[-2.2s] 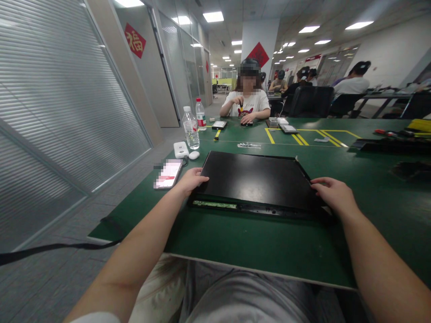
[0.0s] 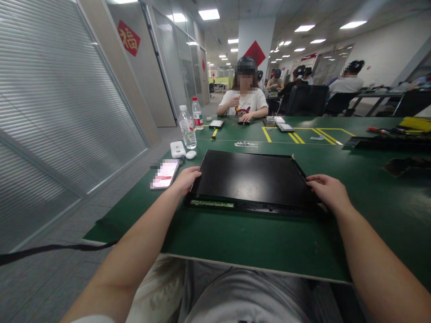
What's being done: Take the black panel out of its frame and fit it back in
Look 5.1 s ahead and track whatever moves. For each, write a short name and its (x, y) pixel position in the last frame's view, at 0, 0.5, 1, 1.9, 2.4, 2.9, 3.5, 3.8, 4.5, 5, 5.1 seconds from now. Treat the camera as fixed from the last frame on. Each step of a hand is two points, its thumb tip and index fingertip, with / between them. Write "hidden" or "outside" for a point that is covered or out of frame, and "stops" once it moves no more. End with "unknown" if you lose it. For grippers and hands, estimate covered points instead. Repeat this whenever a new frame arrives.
left hand: (206, 175)/(208, 167) (204, 173)/(206, 164) (208, 174)/(205, 170) (206, 179)/(202, 175) (206, 180)/(202, 175) (207, 180)/(203, 176) (208, 181)/(204, 171) (213, 192)/(213, 179) (208, 200)/(214, 182) stops

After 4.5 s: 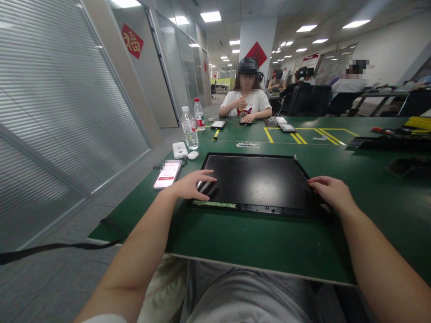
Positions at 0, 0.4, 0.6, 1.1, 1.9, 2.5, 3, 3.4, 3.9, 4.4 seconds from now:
left hand: (210, 200)/(216, 182) (208, 201)/(214, 184) (208, 200)/(214, 185) (207, 198)/(214, 187) (199, 179)/(203, 176) (198, 180)/(205, 176) (198, 180)/(207, 175) (198, 180)/(207, 176) (197, 180)/(201, 172) (197, 179)/(203, 179)

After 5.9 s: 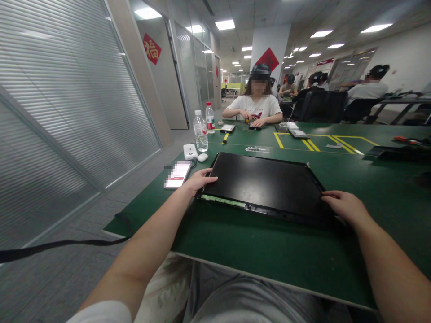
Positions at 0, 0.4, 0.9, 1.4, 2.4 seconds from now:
black flat display panel: (263, 182) (263, 183) (263, 183) (263, 179) (279, 165)
left hand: (220, 180)/(216, 170) (221, 182)/(218, 172) (221, 182)/(217, 173) (221, 177)/(218, 166) (214, 168)/(214, 158)
right hand: (322, 196)/(320, 197) (321, 196)/(320, 198) (321, 196)/(319, 198) (320, 197)/(319, 197) (351, 179)/(342, 171)

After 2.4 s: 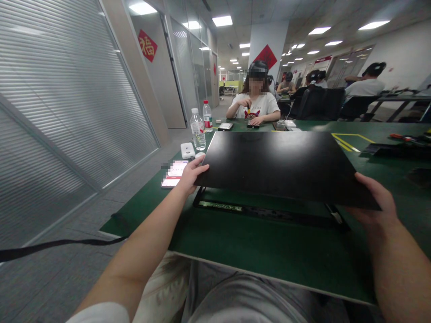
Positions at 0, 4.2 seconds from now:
left hand: (212, 167)/(211, 157) (217, 182)/(220, 180)

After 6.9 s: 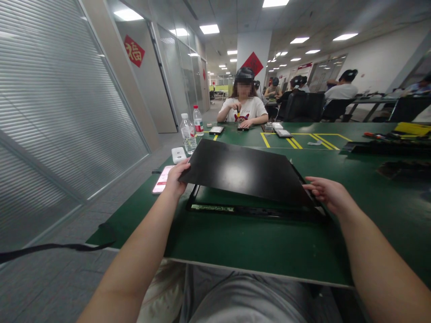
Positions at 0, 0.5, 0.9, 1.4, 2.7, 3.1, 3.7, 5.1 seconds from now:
black flat display panel: (246, 170) (246, 171) (247, 173) (248, 174) (250, 176) (250, 175) (250, 177) (249, 179)
right hand: (307, 184)/(306, 179) (307, 184)/(307, 180) (307, 184)/(307, 180) (311, 185)/(308, 180) (309, 185)/(309, 182) (308, 186)/(305, 182) (309, 189)/(307, 186) (307, 196)/(301, 189)

